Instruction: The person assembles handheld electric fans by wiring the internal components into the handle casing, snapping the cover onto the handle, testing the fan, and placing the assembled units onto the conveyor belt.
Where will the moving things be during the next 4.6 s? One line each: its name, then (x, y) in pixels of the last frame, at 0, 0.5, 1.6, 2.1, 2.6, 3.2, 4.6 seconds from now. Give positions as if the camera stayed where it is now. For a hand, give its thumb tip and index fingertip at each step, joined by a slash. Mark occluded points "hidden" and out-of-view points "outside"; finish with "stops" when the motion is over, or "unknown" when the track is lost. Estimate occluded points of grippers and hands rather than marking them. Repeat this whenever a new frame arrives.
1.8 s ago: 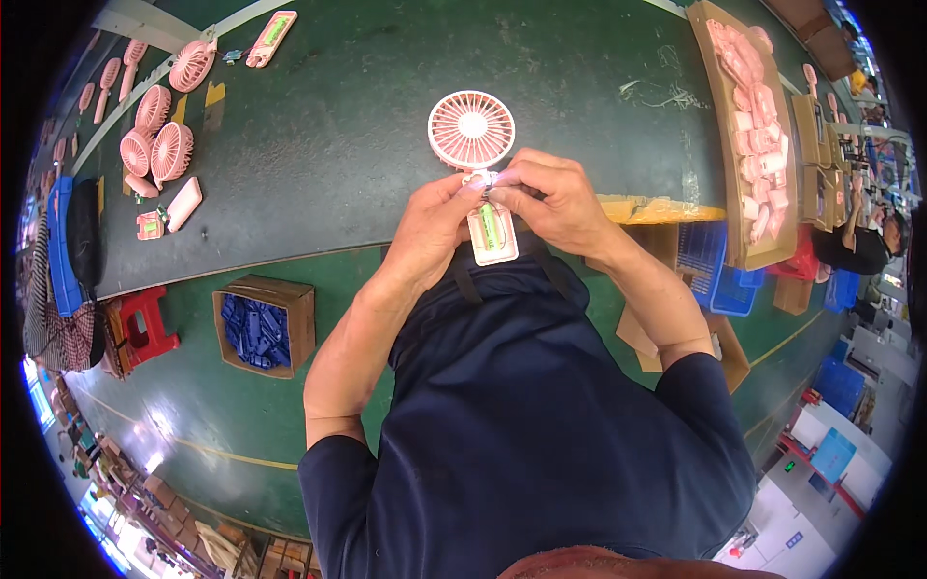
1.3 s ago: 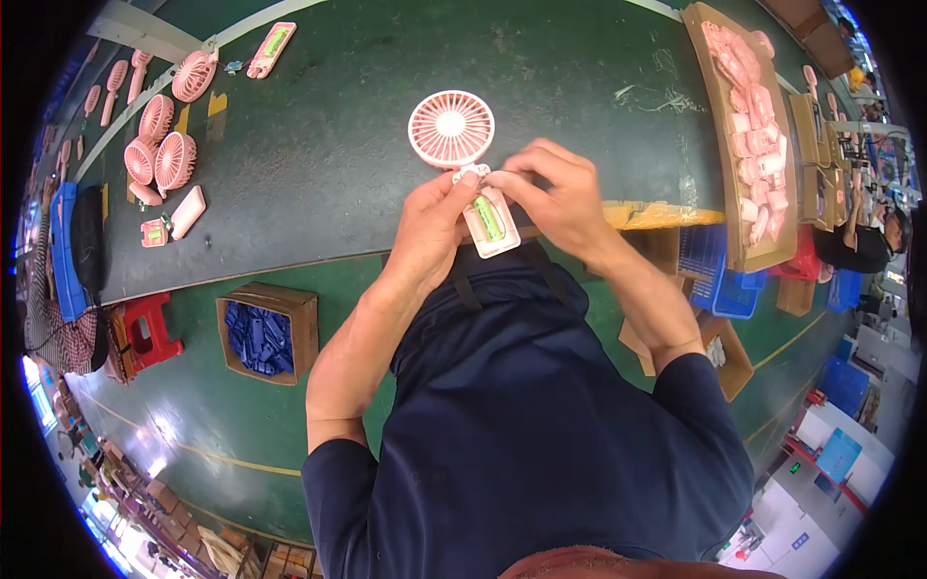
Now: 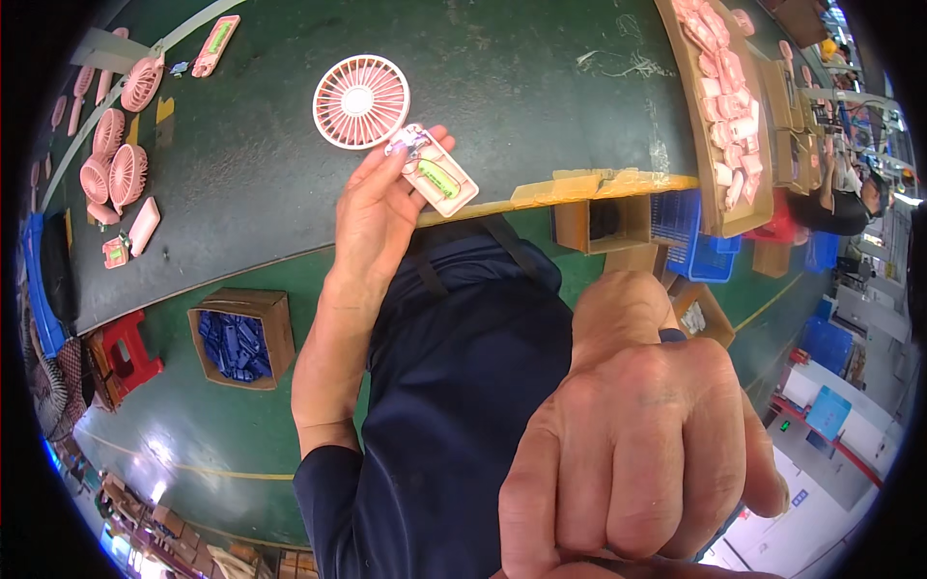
pink handheld fan: (385, 127) (380, 129) (382, 130) (381, 129) (379, 130) (381, 134) (409, 135)
left hand: (397, 146)/(418, 127) (398, 148)/(416, 125) (399, 148)/(418, 127) (397, 147)/(416, 126) (389, 146)/(411, 128) (401, 151)/(422, 134) (406, 156)/(426, 155)
right hand: (815, 524)/(694, 546) (814, 504)/(697, 535) (799, 500)/(700, 522) (801, 484)/(712, 517) (424, 190)/(437, 136) (427, 164)/(417, 135) (441, 154)/(436, 147)

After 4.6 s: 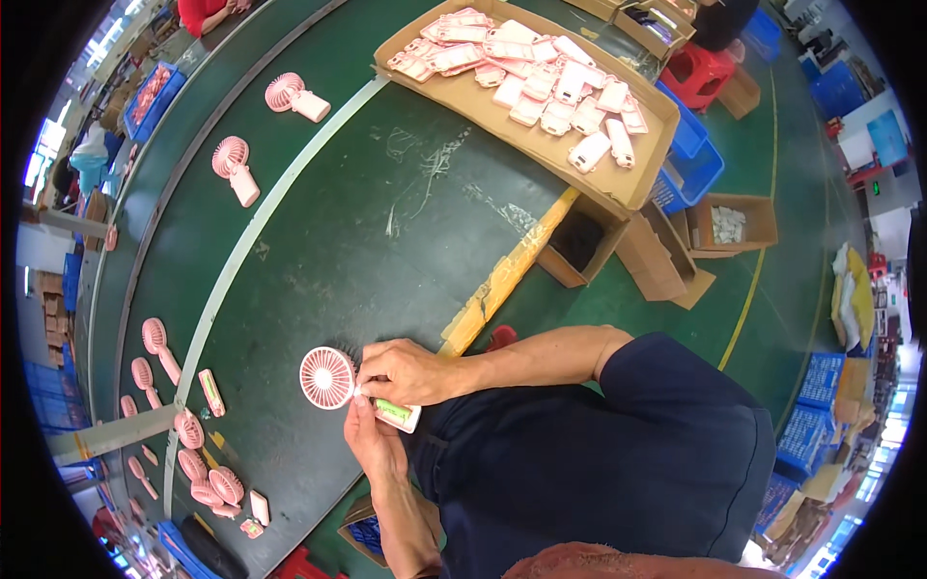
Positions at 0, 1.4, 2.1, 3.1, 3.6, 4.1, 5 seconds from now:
pink handheld fan: (345, 388) (357, 375) (367, 351) (367, 349) (380, 349) (377, 352) (353, 373)
pink handle cover: hidden (398, 319) (399, 348) (407, 351) (429, 360) (426, 360) (404, 374)
left hand: (356, 397)/(369, 382) (351, 401)/(359, 383) (335, 404)/(358, 367) (355, 393)/(368, 365) (370, 395)/(381, 370) (368, 397)/(378, 371) (336, 409)/(356, 388)
right hand: (367, 389)/(363, 383) (401, 349)/(372, 319) (401, 385)/(368, 374) (399, 391)/(370, 382) (395, 391)/(411, 386) (387, 384)/(412, 377) (386, 423)/(387, 398)

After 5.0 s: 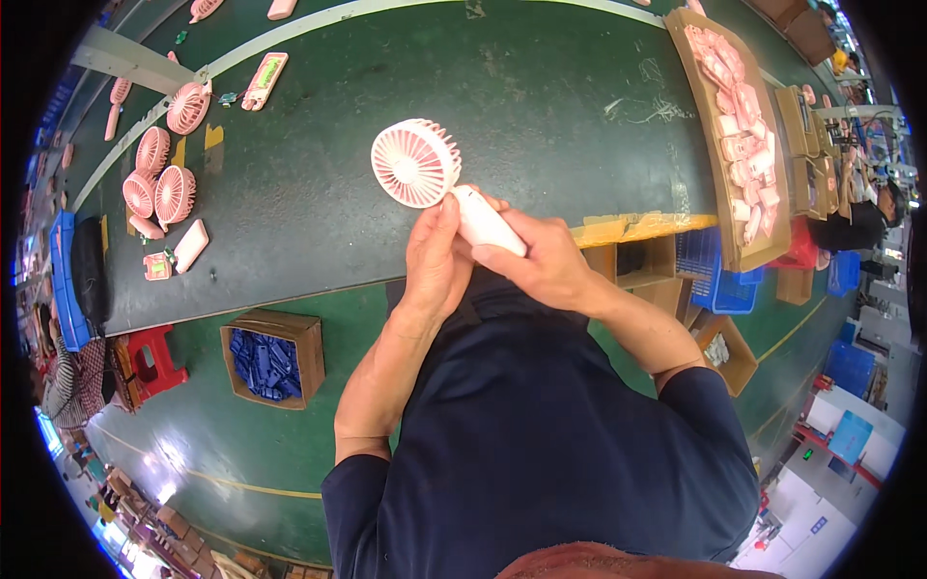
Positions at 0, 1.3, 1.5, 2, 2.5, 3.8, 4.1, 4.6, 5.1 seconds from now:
pink handheld fan: (439, 181) (673, 10) stops
pink handle cover: (487, 223) outside stops
pink handheld fan: hidden (103, 100) (103, 100) (103, 100) outside (415, 218) (397, 265) (401, 302) (408, 331)
left hand: (441, 193)/(477, 191) (127, 544)/(205, 516) unknown
right hand: (481, 249)/(491, 227) (452, 65)/(466, 20) (460, 64)/(477, 24) (477, 69)/(485, 38) (477, 70)/(479, 45) (474, 111)/(481, 56) (494, 139)/(480, 99) (492, 184)/(477, 134) (534, 205)/(548, 118)

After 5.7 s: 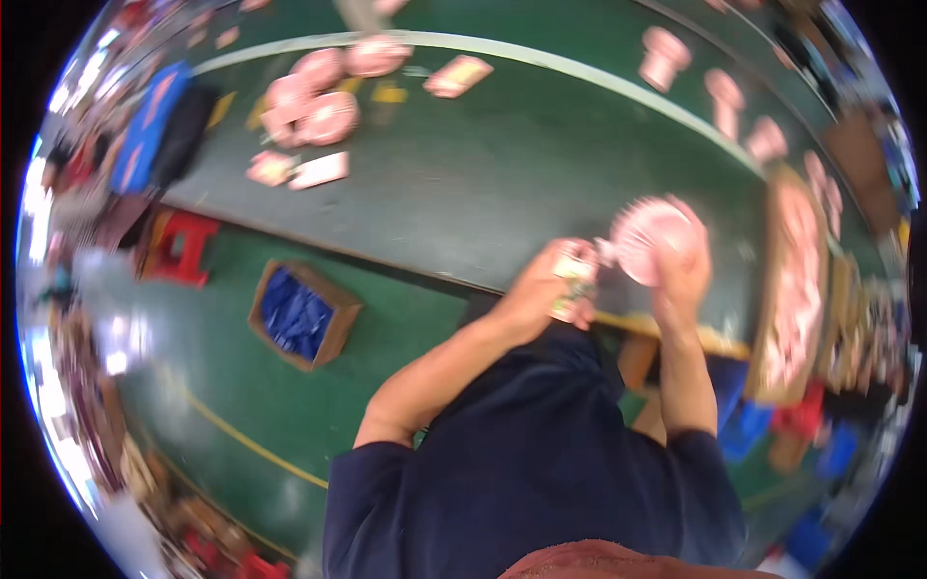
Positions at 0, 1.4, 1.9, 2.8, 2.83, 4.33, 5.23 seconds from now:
pink handheld fan: (632, 249) (615, 253) (611, 254) (605, 257) (605, 257) (606, 255) (602, 262)
left hand: (585, 276)/(591, 252) (576, 273)/(594, 283) (581, 274)/(597, 277) (579, 269)/(597, 280) (579, 270)/(598, 281) (580, 271)/(594, 272) (576, 286)/(589, 273)
right hand: (658, 242)/(674, 202) (612, 307)/(603, 286) (606, 295)/(608, 285) (607, 293)/(606, 282) (607, 294)/(606, 282) (593, 276)/(590, 270) (603, 289)/(599, 279)

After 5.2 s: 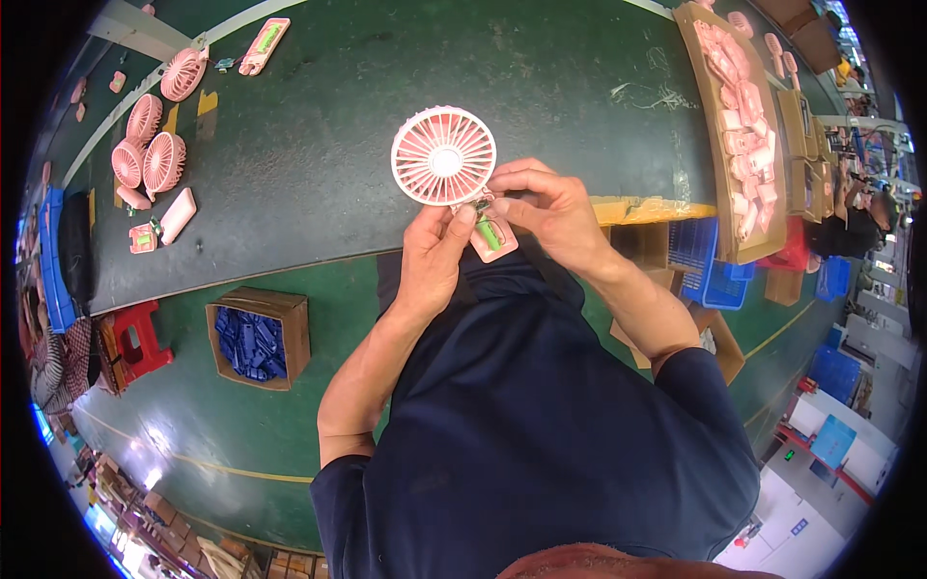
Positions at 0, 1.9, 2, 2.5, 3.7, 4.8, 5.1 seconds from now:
pink handheld fan: (458, 181) (420, 168) (421, 167) (427, 165) (417, 169) (447, 159) (453, 155)
pink handle cover: hidden hidden hidden hidden (711, 62) (542, 145) (519, 170)
left hand: (465, 209)/(477, 187) (435, 184)/(454, 164) (435, 184)/(453, 163) (444, 186)/(456, 169) (427, 184)/(442, 171) (444, 169)/(475, 159) (435, 164)/(485, 150)
right hand: (498, 199)/(489, 190) (482, 218)/(489, 176) (475, 221)/(484, 176) (470, 200)/(468, 170) (709, 70)/(708, 60) (545, 168)/(550, 133) (524, 190)/(531, 155)

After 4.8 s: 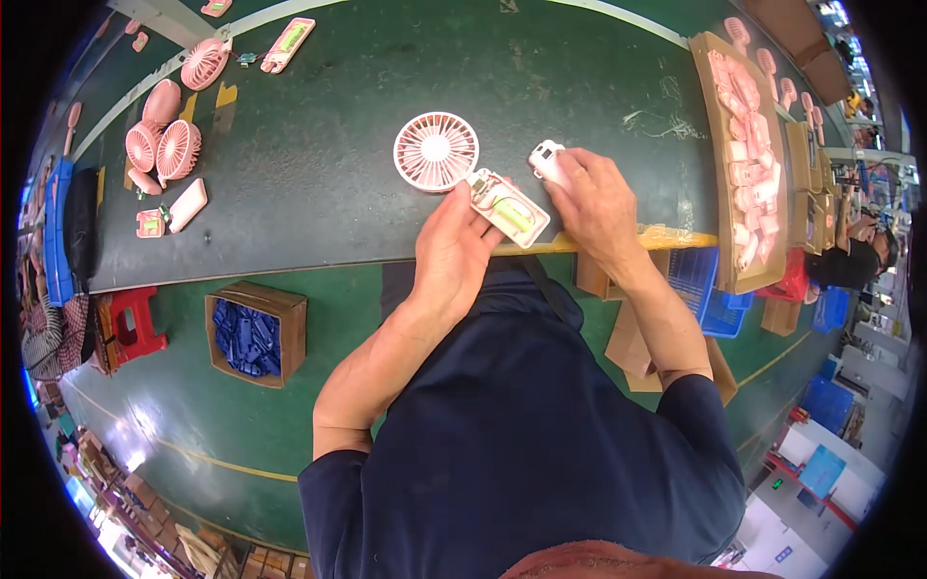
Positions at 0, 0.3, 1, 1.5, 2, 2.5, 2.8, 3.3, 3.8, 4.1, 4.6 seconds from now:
pink handheld fan: (461, 174) (467, 170) (468, 169) (477, 175) (495, 182) (496, 185) (494, 187) (461, 187) (486, 188) (487, 191) (475, 169)
pink handle cover: (553, 166) (530, 191) (506, 196) (519, 212) (527, 231) (528, 235) (522, 238) (505, 231) (521, 236) (521, 239) (513, 218)
left hand: (457, 184)/(487, 176) (449, 178)/(498, 168) (451, 178)/(504, 169) (484, 197)/(509, 186) (496, 207)/(517, 196) (498, 209)/(518, 195) (494, 214)/(515, 201) (467, 210)/(499, 184) (489, 211)/(513, 193) (494, 214)/(515, 198) (485, 198)/(511, 180)
right hand: (555, 190)/(562, 156) (534, 211)/(543, 177) (516, 213)/(515, 181) (518, 221)/(528, 192) (524, 213)/(534, 227) (533, 216)/(525, 236) (521, 221)/(531, 238) (491, 254)/(513, 235) (512, 235)/(512, 232) (512, 230)/(520, 231) (532, 215)/(504, 225)

